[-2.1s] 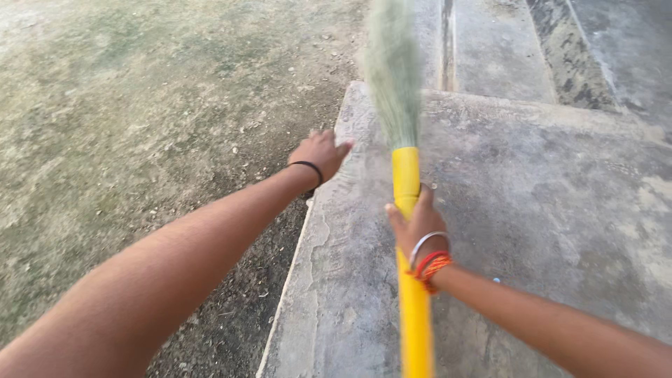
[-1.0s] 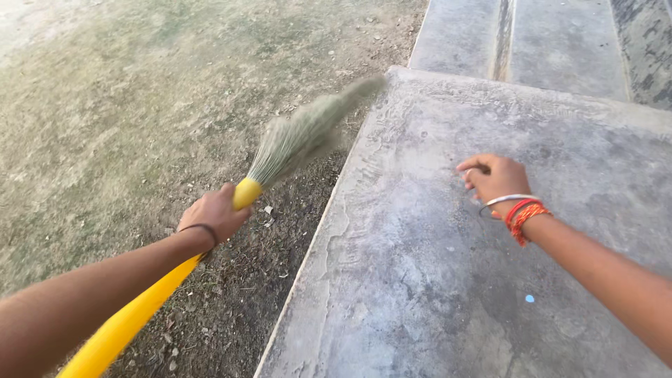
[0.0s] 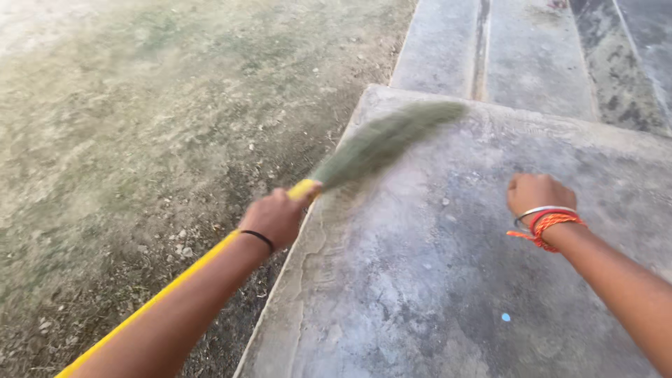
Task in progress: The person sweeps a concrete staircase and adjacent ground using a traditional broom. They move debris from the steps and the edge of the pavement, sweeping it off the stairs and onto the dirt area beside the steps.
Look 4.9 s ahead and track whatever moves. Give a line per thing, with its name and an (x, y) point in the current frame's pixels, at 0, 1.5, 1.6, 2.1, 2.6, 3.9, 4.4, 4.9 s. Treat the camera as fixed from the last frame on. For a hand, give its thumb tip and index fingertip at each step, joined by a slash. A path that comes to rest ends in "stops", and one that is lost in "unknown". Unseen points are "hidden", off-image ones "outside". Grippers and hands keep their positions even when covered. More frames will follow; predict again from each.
grass broom with yellow handle: (296, 196) (298, 242) (293, 267) (226, 204) (334, 248) (312, 187) (300, 155) (604, 196)
left hand: (295, 211)/(318, 186) (293, 255)/(309, 229) (290, 276)/(307, 250) (232, 213)/(228, 185) (338, 254)/(350, 226) (314, 193)/(309, 179) (313, 162)/(279, 146) (430, 212)/(413, 169)
right hand: (518, 190)/(515, 192) (579, 147)/(583, 143) (589, 156)/(593, 152) (618, 180)/(625, 184) (602, 194)/(614, 197) (605, 244)/(593, 232) (416, 228)/(414, 215) (601, 275)/(628, 263)

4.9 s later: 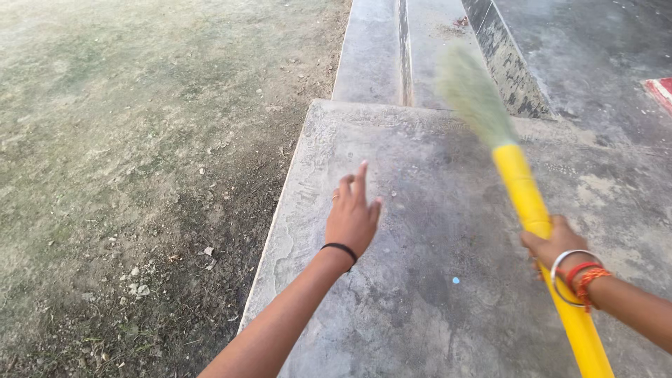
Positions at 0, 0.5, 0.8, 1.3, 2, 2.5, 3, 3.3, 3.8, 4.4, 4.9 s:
grass broom with yellow handle: (516, 174) (408, 197) (374, 155) (497, 206) (349, 152) (449, 212) (315, 190) (454, 175) (391, 240) (462, 222) (309, 238)
left hand: (378, 200)/(360, 163) (337, 184)/(349, 152) (298, 157)/(315, 129) (252, 146)/(260, 132) (250, 159)/(255, 150) (233, 152)/(237, 146) (244, 152)/(249, 144) (247, 151)/(253, 144) (218, 159)/(225, 151) (273, 129)/(262, 138) (220, 127)/(203, 136)
right hand: (520, 238)/(539, 227) (430, 260)/(439, 237) (410, 218)/(420, 183) (467, 252)/(486, 250) (355, 216)/(371, 195) (422, 266)/(449, 255) (325, 266)/(349, 222) (427, 242)/(457, 219) (385, 319)/(415, 273) (407, 293)/(457, 267) (297, 323)/(328, 278)

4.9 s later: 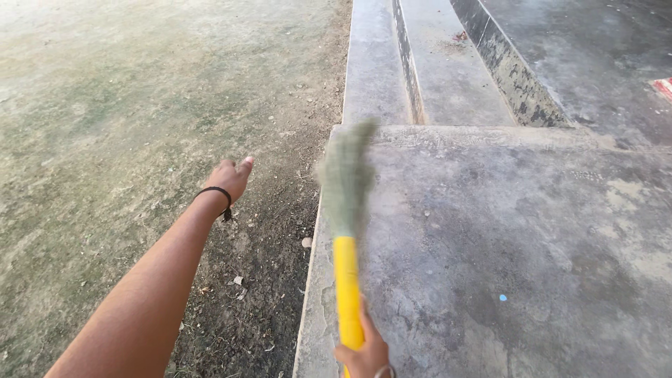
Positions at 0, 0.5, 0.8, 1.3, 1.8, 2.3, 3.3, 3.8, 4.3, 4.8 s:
grass broom with yellow handle: (345, 260) (348, 266) (378, 242) (601, 318) (639, 326) (441, 206) (462, 218) (296, 221) (481, 238) (296, 234)
left hand: (252, 157)/(232, 166) (260, 152)/(240, 162) (266, 152)/(247, 160) (330, 169)/(321, 178) (328, 197)/(320, 197) (388, 148)/(385, 156) unknown
right hand: (346, 350)/(369, 299) (343, 353)/(368, 298) (371, 340)/(398, 286) (513, 356)/(589, 361) (544, 323)/(622, 349) (409, 270)/(450, 238) (414, 276)/(460, 254) (304, 304)/(332, 257) (421, 292)/(474, 277) (307, 301)/(327, 273)

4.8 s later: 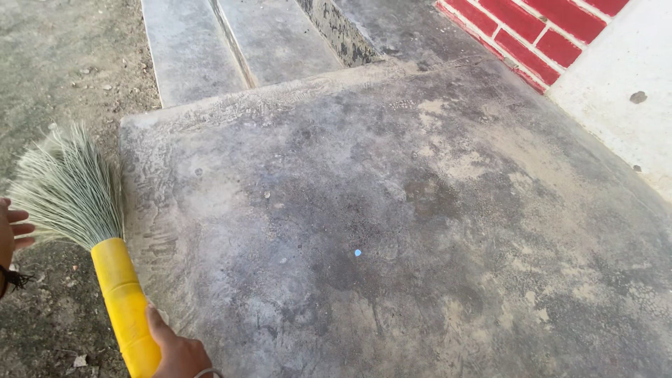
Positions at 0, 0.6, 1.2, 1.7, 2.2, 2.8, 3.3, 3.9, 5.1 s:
grass broom with yellow handle: (118, 275) (519, 238) (161, 212) (164, 101) (331, 128) (396, 148) (394, 155) outside (177, 168)
left hand: (33, 219)/(21, 205) (26, 183)/(35, 186) outside/(7, 204) (140, 131)/(147, 132) (263, 134)/(253, 134) (155, 132)/(141, 126) (208, 170)/(200, 172) (253, 124)/(263, 132) (113, 238)/(87, 244)
right hand: (161, 348)/(186, 299) (459, 254)/(498, 247) (173, 291)/(195, 233) (254, 143)/(229, 111) (339, 178)/(341, 172) (430, 202)/(425, 168) (474, 245)/(476, 220) (303, 149)/(308, 140) (299, 237)/(297, 230)

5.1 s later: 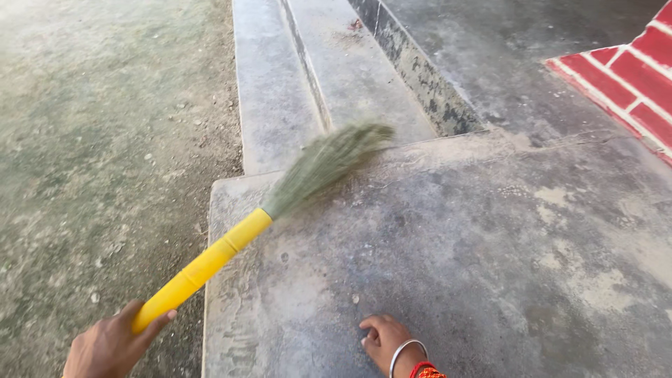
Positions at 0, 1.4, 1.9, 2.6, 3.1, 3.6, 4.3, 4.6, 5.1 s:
grass broom with yellow handle: (242, 234) (150, 287) (114, 258) (197, 196) (356, 245) (348, 248) (207, 201) (214, 180) (332, 190)
left hand: (167, 317)/(143, 313) outside outside (98, 292)/(79, 293) (284, 267)/(267, 251) (325, 271)/(323, 238) (194, 225)/(180, 227) (193, 208)/(177, 202) (316, 216)/(296, 208)
right hand: (364, 343)/(361, 329) (373, 336)/(371, 327) (377, 323)/(375, 318) (368, 263)/(375, 242) (350, 282)/(352, 265) (334, 287)/(334, 270) (429, 155)/(416, 157) (458, 143)/(446, 144) (423, 206)/(398, 201)

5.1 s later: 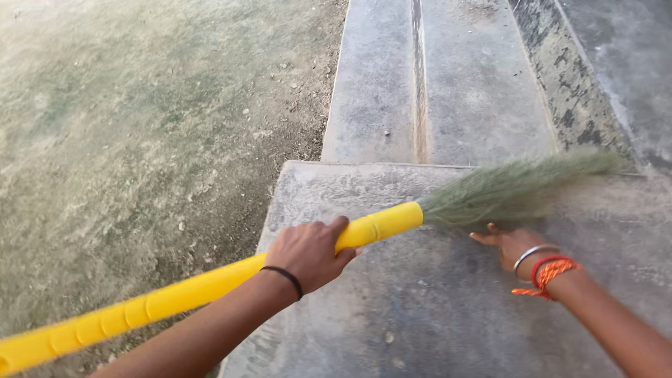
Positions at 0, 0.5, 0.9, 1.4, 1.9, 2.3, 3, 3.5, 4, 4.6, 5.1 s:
grass broom with yellow handle: (383, 224) (376, 151) (359, 133) (360, 139) (365, 137) (343, 129) (307, 100) (356, 89) (367, 131) (373, 130) (358, 129)
left hand: (355, 252)/(336, 235) (342, 168)/(326, 145) (328, 139)/(322, 124) (336, 150)/(330, 145) (341, 147)/(339, 143) (323, 142)/(318, 135) (296, 113)/(281, 111) (341, 96)/(333, 89) (355, 133)/(342, 127) (365, 135)/(348, 136) (354, 136)/(335, 137)
right hand: (503, 251)/(471, 234) (488, 249)/(468, 229) (485, 248)/(472, 227) (508, 265)/(499, 243) (471, 266)/(475, 260) (410, 215)/(415, 210) (377, 167)/(377, 158) (469, 171)/(460, 170) (500, 153)/(493, 152) (550, 180)/(545, 182) (537, 178)/(535, 178)

